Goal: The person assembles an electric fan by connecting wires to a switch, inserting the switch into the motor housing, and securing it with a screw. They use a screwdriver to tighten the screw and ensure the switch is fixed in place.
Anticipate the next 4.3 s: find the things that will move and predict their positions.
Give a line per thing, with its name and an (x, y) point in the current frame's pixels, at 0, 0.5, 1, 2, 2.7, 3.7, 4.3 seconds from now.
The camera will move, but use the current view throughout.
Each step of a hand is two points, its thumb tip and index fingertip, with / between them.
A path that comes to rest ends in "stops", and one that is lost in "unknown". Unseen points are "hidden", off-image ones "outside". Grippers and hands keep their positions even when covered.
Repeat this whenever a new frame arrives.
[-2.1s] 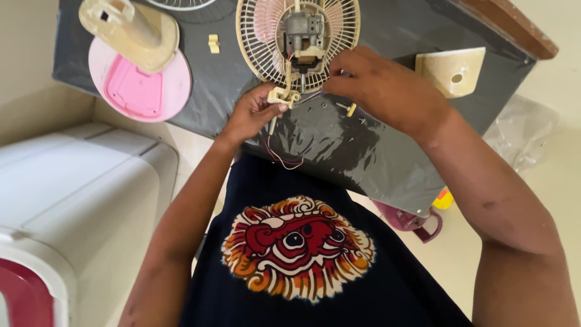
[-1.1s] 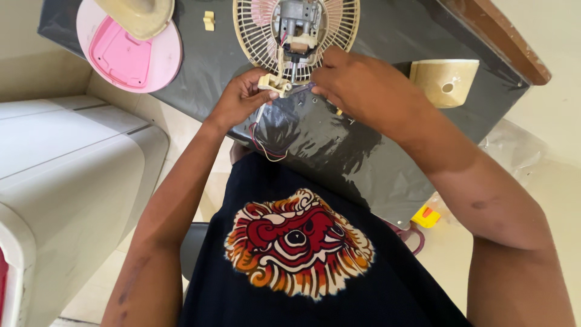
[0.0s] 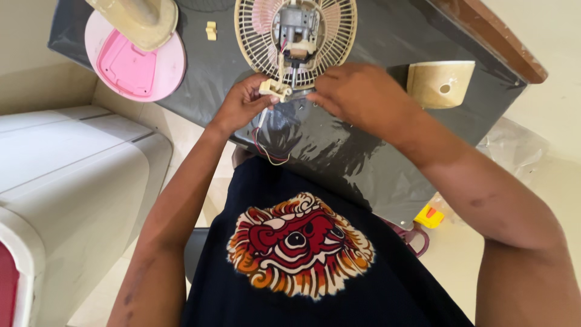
clear purple screwdriver: (305, 94) (305, 94) (311, 93) (312, 93) (311, 90) (309, 89) (321, 86)
right hand: (312, 101)/(328, 92) (321, 106)/(321, 97) (320, 101)/(321, 91) (322, 100)/(335, 93) (319, 95)/(329, 88) (325, 97)/(328, 87) (318, 94)/(329, 80)

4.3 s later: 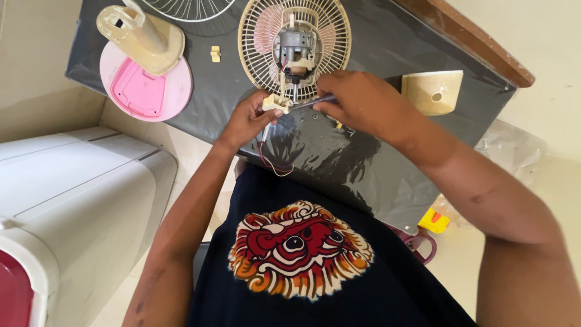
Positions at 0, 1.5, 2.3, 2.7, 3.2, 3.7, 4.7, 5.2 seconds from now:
fan motor with cream rear grille: (295, 47) (270, 43) (260, 37) (261, 43) (260, 47) (261, 46) (262, 42) (259, 42)
clear purple screwdriver: (318, 101) (325, 103) (314, 86) (326, 88) (324, 81) (317, 83) (299, 74) (295, 69)
cream plastic switch housing with wires: (276, 104) (291, 107) (276, 95) (279, 97) (274, 100) (268, 101) (251, 96) (249, 96)
left hand: (280, 113)/(279, 104) (282, 51)/(282, 17) (267, 45)/(276, 23) (267, 47)/(274, 26) (267, 47)/(273, 26) (272, 70)/(277, 55) (265, 60)/(263, 57) (264, 59)/(260, 56)
right hand: (315, 108)/(325, 95) (296, 110)/(309, 109) (281, 95)/(296, 101) (295, 90)/(306, 95) (288, 82)/(302, 90) (283, 83)/(298, 90) (267, 78)/(282, 86) (262, 76)/(275, 81)

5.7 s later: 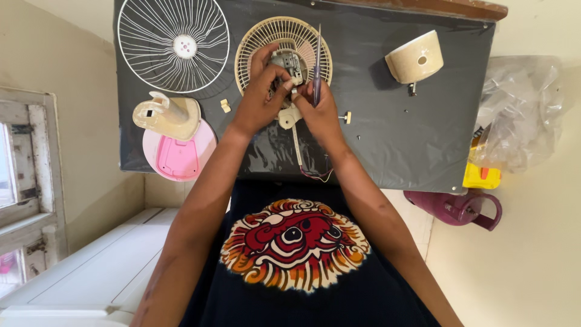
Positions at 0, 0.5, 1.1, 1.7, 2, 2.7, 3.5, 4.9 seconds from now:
clear purple screwdriver: (318, 73) (323, 71) (320, 70) (320, 70) (322, 67) (330, 67) (340, 65) (336, 64)
right hand: (294, 95)/(306, 92) (298, 92)/(308, 89) (295, 91)/(311, 87) (295, 93)/(310, 88) (296, 93)/(312, 84) (301, 89)/(316, 84) (309, 85)/(326, 84) (303, 87)/(322, 85)

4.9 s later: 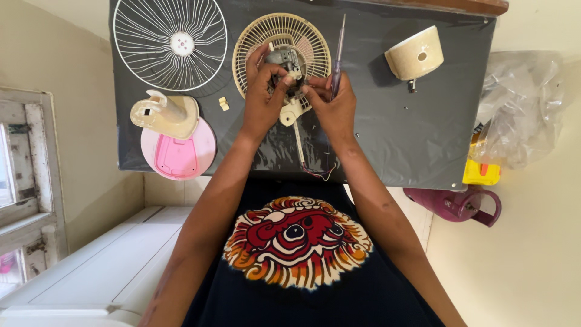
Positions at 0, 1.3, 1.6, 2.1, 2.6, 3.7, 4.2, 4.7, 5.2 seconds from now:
fan motor with cream rear grille: (284, 64) (284, 66) (293, 75) (291, 68) (288, 67) (298, 85) (294, 79) (301, 77) (302, 72)
clear purple screwdriver: (338, 64) (329, 61) (326, 48) (317, 33) (316, 30) (328, 22) (326, 10) (348, 81) (362, 37)
cream plastic switch housing with wires: (290, 112) (293, 115) (298, 117) (305, 105) (305, 105) (303, 102) (302, 95) (306, 92) (312, 76)
left hand: (290, 78)/(285, 75) (288, 80)/(284, 75) (282, 73)/(277, 67) (283, 61)/(278, 59) (283, 65)/(278, 62) (283, 48)/(277, 50) (279, 43)/(276, 44) stops
right hand: (305, 87)/(324, 85) (295, 89)/(315, 80) (288, 82)/(314, 74) (290, 69)/(314, 58) (295, 70)/(312, 55) (304, 57)/(327, 51) (296, 52)/(326, 43) (307, 115)/(324, 77) (299, 83)/(339, 58)

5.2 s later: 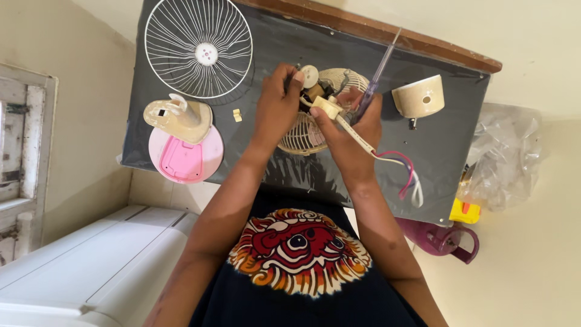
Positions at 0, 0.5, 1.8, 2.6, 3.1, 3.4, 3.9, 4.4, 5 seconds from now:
fan motor with cream rear grille: (316, 104) (317, 108) (316, 116) (315, 116) (312, 112) (308, 115) (304, 118) (306, 119) (308, 115)
clear purple screwdriver: (375, 82) (354, 78) (332, 66) (341, 52) (339, 50) (338, 54) (334, 56) (337, 60) (405, 109)
cream plastic switch housing with wires: (326, 109) (333, 107) (326, 128) (321, 120) (312, 111) (305, 118) (299, 120) (299, 120) (301, 111)
left hand: (300, 76)/(294, 74) (304, 81)/(300, 77) (309, 87)/(307, 85) (305, 84)/(304, 79) (305, 82)/(302, 75) (304, 82)/(301, 83) (311, 106)/(302, 84) (314, 109)/(308, 89) (318, 97)/(312, 85)
right hand: (313, 113)/(352, 97) (320, 105)/(342, 81) (318, 106)/(337, 95) (317, 94)/(339, 78) (312, 87)/(334, 74) (310, 91)/(331, 77) (313, 94)/(330, 80) (316, 93)/(335, 82) (377, 126)/(392, 127)

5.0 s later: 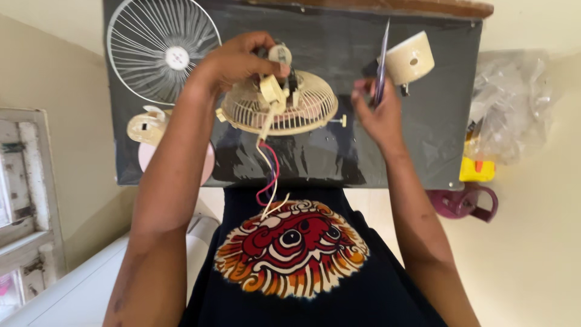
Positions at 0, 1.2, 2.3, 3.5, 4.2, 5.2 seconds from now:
clear purple screwdriver: (381, 68) (338, 27) (304, 6) outside outside (312, 49)
cream plastic switch housing with wires: (271, 91) (277, 94) (280, 92) (283, 90) (279, 90) (286, 86)
right hand: (355, 92)/(371, 91) (306, 59)/(330, 53) (285, 51)/(306, 37) (286, 47)/(305, 28) (321, 27)/(330, 37) (327, 60)/(324, 45)

